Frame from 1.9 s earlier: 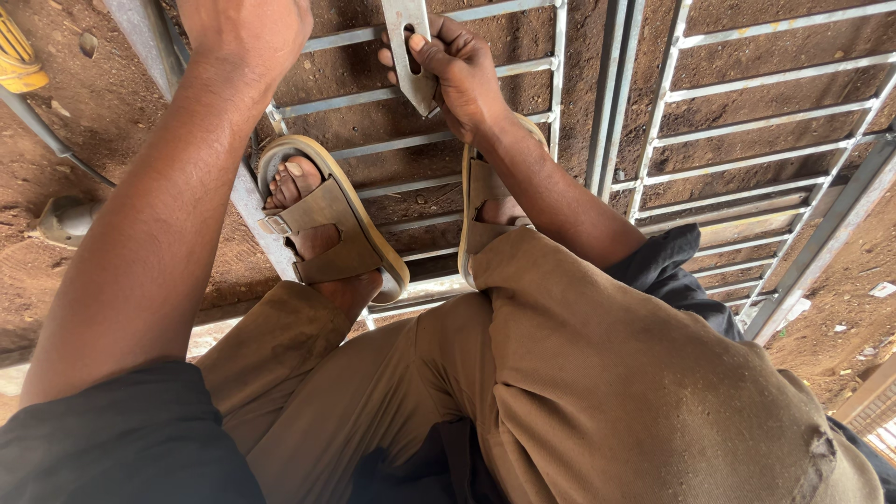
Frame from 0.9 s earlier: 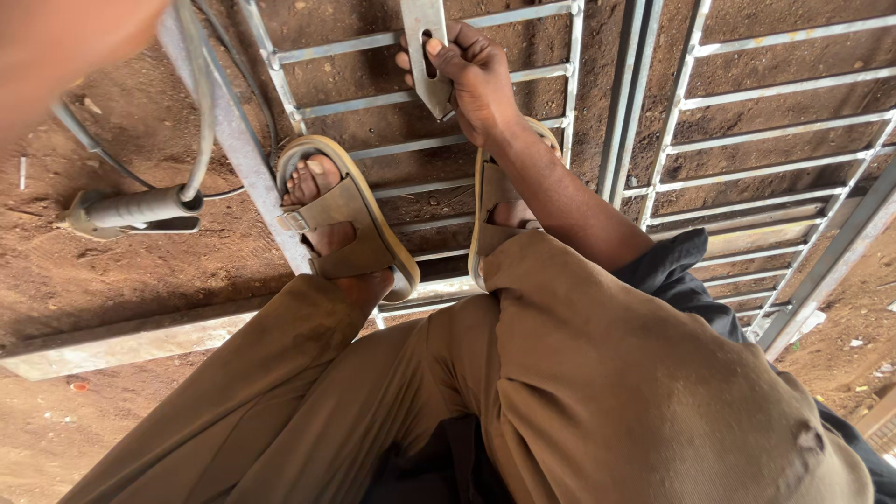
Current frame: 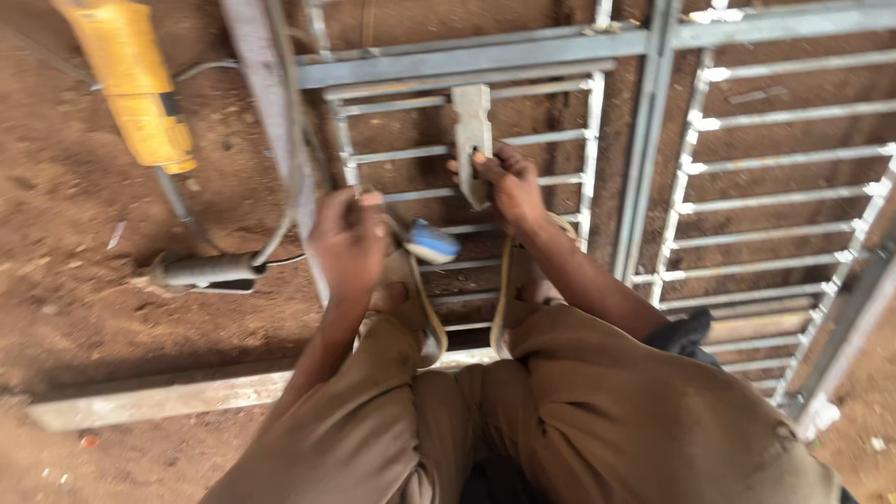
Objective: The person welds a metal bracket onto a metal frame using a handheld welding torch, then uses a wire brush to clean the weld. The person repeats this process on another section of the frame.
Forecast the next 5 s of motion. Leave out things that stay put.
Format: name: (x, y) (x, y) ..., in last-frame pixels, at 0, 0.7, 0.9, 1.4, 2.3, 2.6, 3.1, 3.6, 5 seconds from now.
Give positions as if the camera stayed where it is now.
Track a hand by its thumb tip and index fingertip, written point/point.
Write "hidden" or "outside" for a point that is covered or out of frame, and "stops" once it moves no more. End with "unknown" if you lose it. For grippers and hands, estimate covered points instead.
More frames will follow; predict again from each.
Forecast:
welding electrode holder: (199, 272) (188, 274) (159, 274) (101, 164) (47, 15) (80, 29) (136, 36) (147, 49) (134, 52)
small blue wire brush: (431, 245) (471, 244) stops
left hand: (367, 211)/(361, 205) (200, 254)/(210, 266) (203, 262)/(183, 251) (171, 204)/(83, 130) (130, 60)/outside (144, 55)/(170, 14) (199, 75)/(221, 48) (200, 84)/(210, 31) (199, 103)/(204, 58)

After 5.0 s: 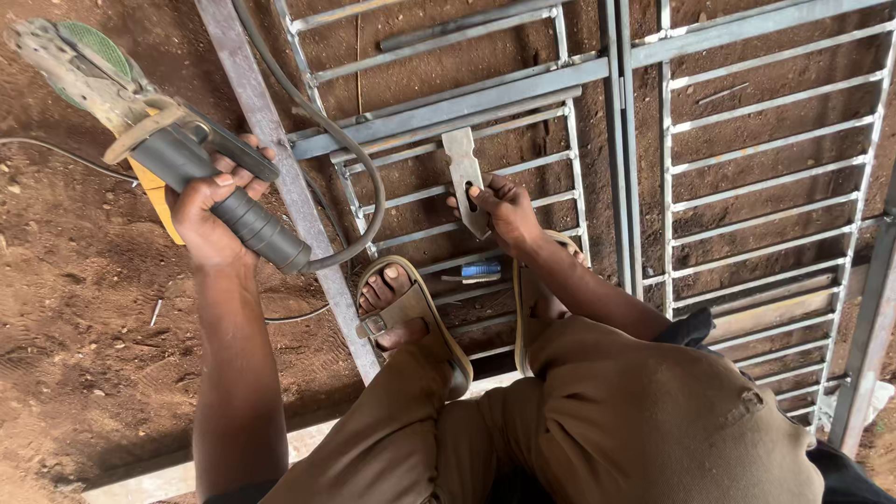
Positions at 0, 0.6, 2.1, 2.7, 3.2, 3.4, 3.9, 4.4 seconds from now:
welding electrode holder: (171, 151) (174, 153) (198, 156) (197, 145) (200, 112) (199, 108) (203, 104) (198, 96)
left hand: (223, 184)/(224, 146) (225, 183)/(212, 134) (241, 177)/(232, 133) (243, 167)/(236, 137) (243, 134)/(240, 92) (244, 136)/(240, 94) (245, 126)/(239, 89) (246, 121)/(240, 97)

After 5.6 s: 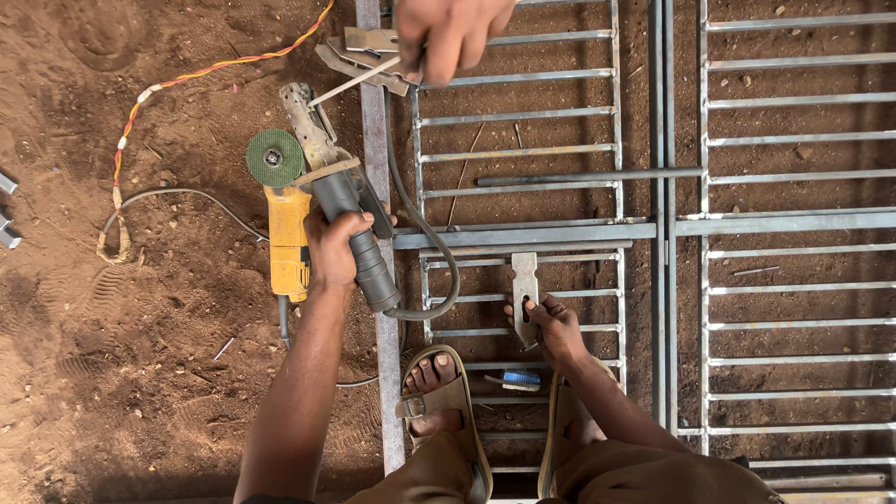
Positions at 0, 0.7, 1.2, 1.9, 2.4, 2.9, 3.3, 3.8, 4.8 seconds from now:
slotted metal bracket plate: (525, 297) (519, 297) (518, 300) (520, 321) (519, 306) (515, 293) stops
welding electrode holder: (337, 193) (287, 318) (353, 434) (366, 434) (388, 414) (390, 418) (397, 423) (396, 419) (408, 412)
welding electrode stick: (356, 81) (336, 174) (448, 329) (465, 344) (484, 328) (501, 309) (511, 311) stops
left hand: (363, 218)/(359, 192) (342, 334)/(313, 310) (352, 440)/(319, 400) (369, 451)/(334, 388) (397, 430)/(361, 378) (406, 424)/(371, 375) (405, 432)/(374, 374) (407, 425)/(377, 375) (417, 424)/(387, 369)

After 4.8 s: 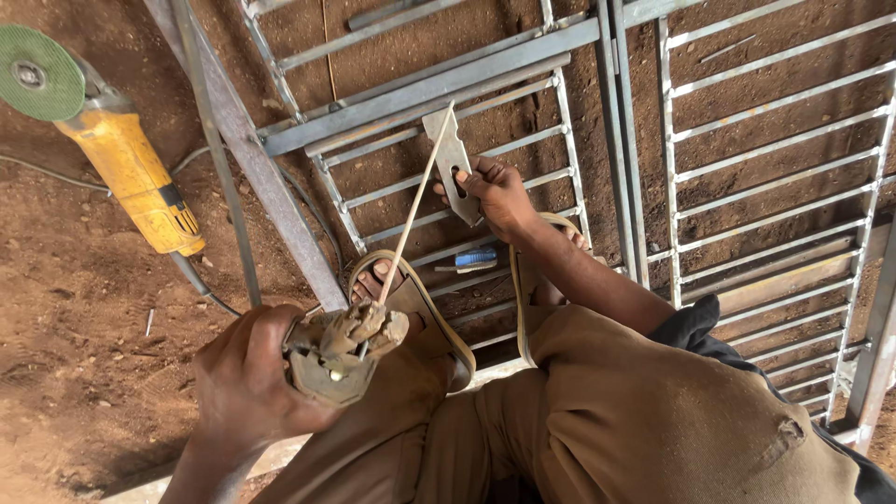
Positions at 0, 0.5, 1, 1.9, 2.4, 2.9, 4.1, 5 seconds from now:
welding electrode holder: (340, 353) (340, 350) (322, 336) (328, 358) (329, 357) (330, 355) (257, 355) (255, 351)
welding electrode stick: (417, 203) (419, 199) (402, 181) (412, 213) (401, 235) (409, 211) (300, 228) (292, 218)
left hand: (357, 359)/(296, 317) (359, 359)/(296, 313) (342, 334)/(278, 300) (339, 367)/(287, 318) (338, 372)/(287, 313) (347, 367)/(291, 309) (315, 357)/(241, 321) (304, 364)/(209, 320)

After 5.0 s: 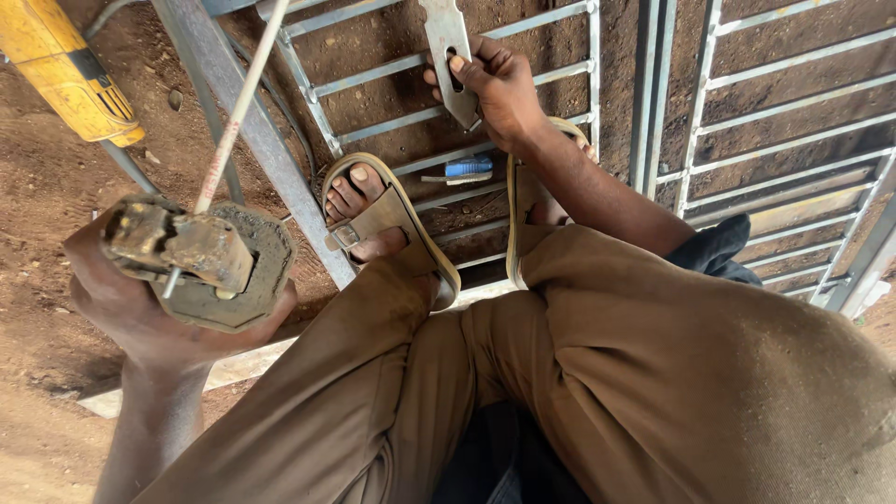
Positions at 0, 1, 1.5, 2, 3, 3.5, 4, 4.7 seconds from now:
slotted metal bracket plate: (451, 59) (448, 58) (445, 0) outside hidden hidden hidden outside
welding electrode holder: (210, 262) (173, 269) (157, 232) (179, 222) (227, 230) (366, 200) (384, 186) (395, 185)
welding electrode stick: (244, 101) (167, 101) outside outside (182, 23) (435, 30) (457, 2) (469, 7)
round steel rod: hidden hidden outside outside outside (479, 2) outside outside
left hand: (270, 278)/(147, 224) (258, 289)/(89, 265) (243, 235)/(82, 191) (268, 219)/(60, 209) (320, 237)/(136, 228) (409, 197)/(334, 145) (422, 192)/(359, 136) (427, 196)/(352, 124)
right hand: (455, 59)/(442, 46) (444, 137)/(458, 37) (461, 25)/outside outside unknown

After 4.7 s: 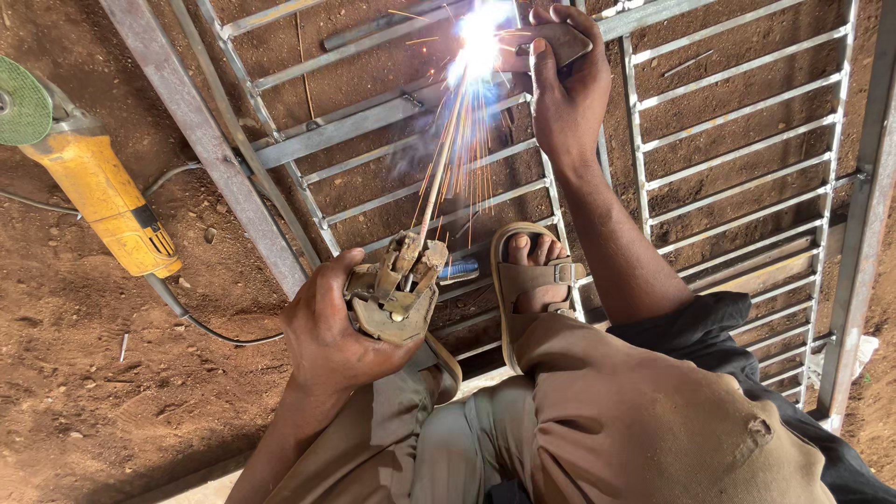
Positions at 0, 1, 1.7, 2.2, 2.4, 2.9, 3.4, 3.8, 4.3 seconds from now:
welding electrode holder: (395, 294) (390, 284) (385, 271) (385, 267) (383, 266) (384, 265) (387, 264) (392, 266) (396, 263)
welding electrode stick: (442, 161) (443, 151) (440, 143) (440, 141) (439, 138) (441, 135) (445, 133) stops
left hand: (422, 300)/(359, 251) (416, 301)/(353, 240) (410, 302)/(345, 229) (408, 304)/(345, 225) (406, 304)/(344, 223) (406, 300)/(345, 222) (411, 305)/(348, 219) (411, 305)/(352, 217) (413, 307)/(354, 213)
right hand: (542, 44)/(555, 8) (540, 44)/(548, 7) (540, 47)/(551, 13) (545, 59)/(555, 28) (537, 29)/outside (542, 412)/(530, 399) (542, 378)/(528, 347) (543, 410)/(529, 383) (545, 414)/(533, 400)

